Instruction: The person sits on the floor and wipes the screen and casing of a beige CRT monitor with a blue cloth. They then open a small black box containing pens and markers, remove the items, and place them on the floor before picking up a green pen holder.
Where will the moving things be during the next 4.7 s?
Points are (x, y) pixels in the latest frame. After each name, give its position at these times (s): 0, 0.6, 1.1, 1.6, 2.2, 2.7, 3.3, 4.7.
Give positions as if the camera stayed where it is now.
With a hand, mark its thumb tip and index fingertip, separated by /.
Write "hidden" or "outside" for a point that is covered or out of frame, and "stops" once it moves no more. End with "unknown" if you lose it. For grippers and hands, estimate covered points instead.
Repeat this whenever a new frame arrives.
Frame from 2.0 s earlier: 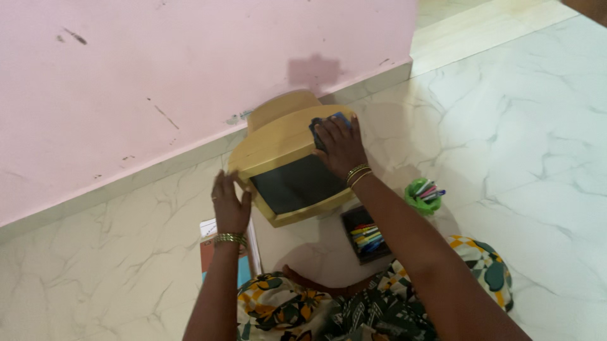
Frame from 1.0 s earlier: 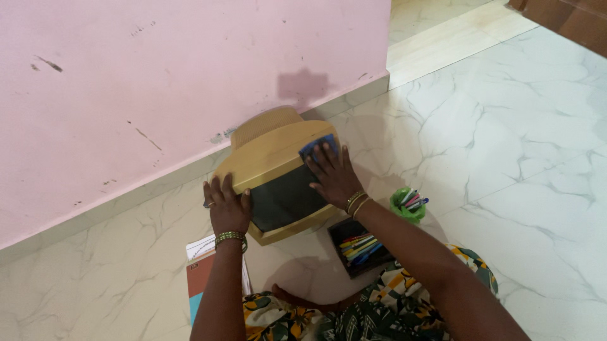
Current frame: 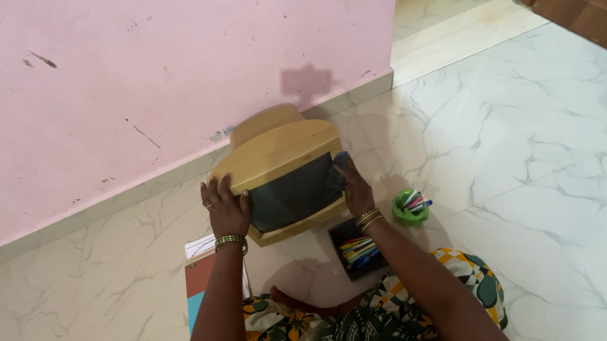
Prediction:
blue checked cloth: (338, 170) (331, 155) (341, 184) (345, 201) (344, 202) (332, 210) (333, 209) (325, 178)
right hand: (348, 184)/(339, 163) (332, 154)/(345, 138) (343, 183)/(352, 170) (346, 200)/(356, 182) (344, 201)/(351, 190) (339, 214)/(338, 205) (341, 202)/(343, 197) (319, 197)/(325, 176)

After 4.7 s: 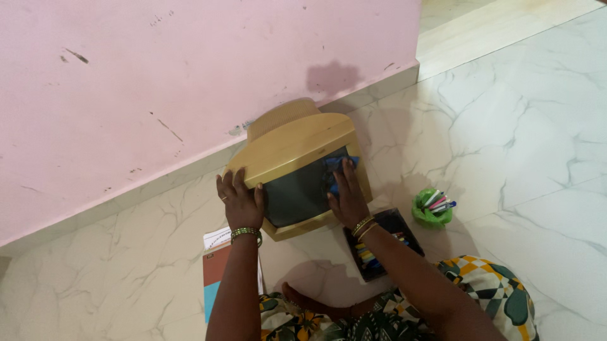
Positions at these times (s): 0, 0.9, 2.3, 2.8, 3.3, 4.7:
blue checked cloth: (337, 173) (342, 159) (282, 193) (295, 215) (292, 228) (373, 202)
right hand: (330, 192)/(337, 171) (331, 183)/(335, 159) (268, 221)/(258, 203) (288, 235)/(271, 224) (296, 250)/(279, 241) (376, 231)/(359, 215)

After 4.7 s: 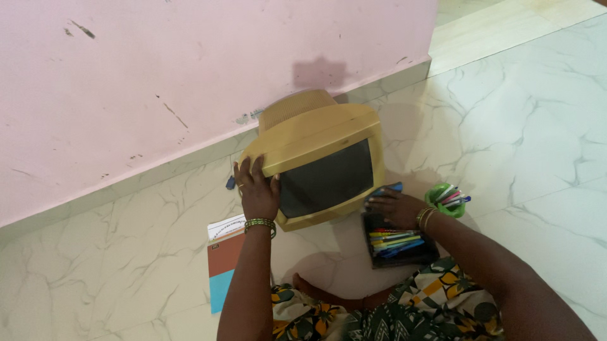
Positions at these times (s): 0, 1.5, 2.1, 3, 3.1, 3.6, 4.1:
blue checked cloth: (384, 192) (380, 125) (368, 115) (351, 103) (350, 103) (323, 113) (297, 122)
right hand: (386, 222)/(369, 206) (392, 112)/(371, 108) (383, 149)/(370, 156) (362, 93)/(355, 105) (357, 93)/(350, 109) (325, 109)/(331, 112) (266, 140)/(279, 128)

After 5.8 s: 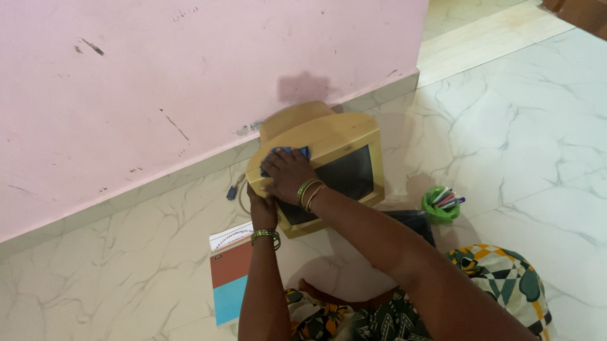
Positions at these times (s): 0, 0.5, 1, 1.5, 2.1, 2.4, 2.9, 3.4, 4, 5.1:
blue checked cloth: (286, 157) (334, 141) (366, 123) (313, 136) (254, 174) (263, 168) (270, 166) (278, 164) (258, 173) (267, 190)
left hand: (268, 192)/(251, 176) (269, 191)/(250, 181) (270, 189)/(250, 176) (271, 189)/(250, 177) (259, 206)/(248, 191) (237, 194)/(231, 180) (265, 184)/(259, 173) (259, 160)/(258, 152) (281, 179)/(272, 162) (272, 187)/(240, 176)
right hand: (263, 189)/(265, 161) (309, 169)/(311, 145) (340, 142)/(347, 121) (282, 161)/(293, 145) (246, 174)/(239, 154) (304, 127)/(307, 113) (311, 151)/(291, 138) (309, 153)/(291, 150) (307, 144)/(295, 139) (309, 144)/(297, 137)

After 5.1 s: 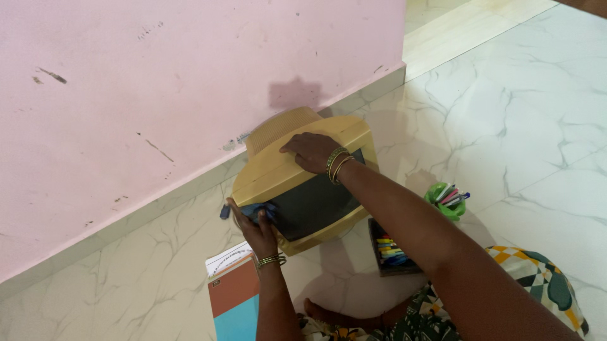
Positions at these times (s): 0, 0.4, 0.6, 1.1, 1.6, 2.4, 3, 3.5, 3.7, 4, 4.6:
blue checked cloth: (258, 211) (257, 212) (264, 218) (281, 235) (287, 241) (288, 258) (364, 296) (371, 307) (365, 313) (355, 322) (377, 296)
left hand: (263, 207)/(228, 200) (260, 209)/(232, 198) (266, 217)/(241, 205) (283, 232)/(260, 226) (288, 237)/(268, 228) (289, 249)/(281, 241) (325, 277)/(359, 261) (346, 300)/(328, 291) (342, 302)/(333, 291) (328, 299)/(330, 290) (353, 284)/(353, 273)
right hand: (297, 157)/(285, 151) (297, 159)/(285, 152) (296, 159)/(285, 152) (295, 157)/(284, 151) (294, 157)/(286, 154) (307, 154)/(297, 146) (380, 269)/(366, 265) (368, 266)/(367, 272) (370, 272)/(361, 268) (371, 310)/(356, 292) (394, 275)/(389, 273)

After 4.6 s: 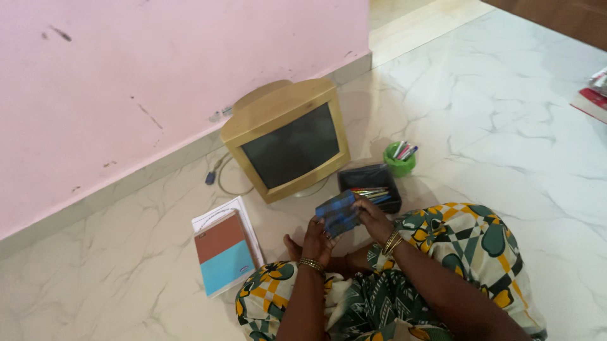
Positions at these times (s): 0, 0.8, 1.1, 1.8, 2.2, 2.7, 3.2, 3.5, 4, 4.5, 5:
blue checked cloth: (339, 213) (369, 207) (368, 256) hidden hidden (401, 198) stops
small black box: (371, 189) (371, 189) (371, 189) (371, 189) (371, 189) (371, 189) (359, 195) (332, 200) (329, 199) stops
bunch of coloured pens: (372, 196) (372, 196) (372, 196) (372, 196) (372, 196) (372, 196) (360, 200) (333, 206) (337, 204) (332, 210) (330, 207)
left hand: (322, 219)/(322, 213) (344, 254)/(322, 231) (373, 269)/(327, 227) (377, 267)/(359, 247) (355, 277)/(344, 275) (339, 249)/(332, 260) (341, 213)/(330, 211) (312, 224)/(300, 219) (333, 216)/(331, 200) (326, 214)/(323, 201) (323, 209)/(323, 206)
right hand: (356, 212)/(352, 211) (370, 209)/(360, 202) (358, 257)/(365, 253) (357, 255)/(366, 252) (367, 273)/(378, 267) (375, 193)/(383, 195) (380, 196)/(382, 190) (356, 206)/(352, 193) (354, 208)/(350, 191) stops

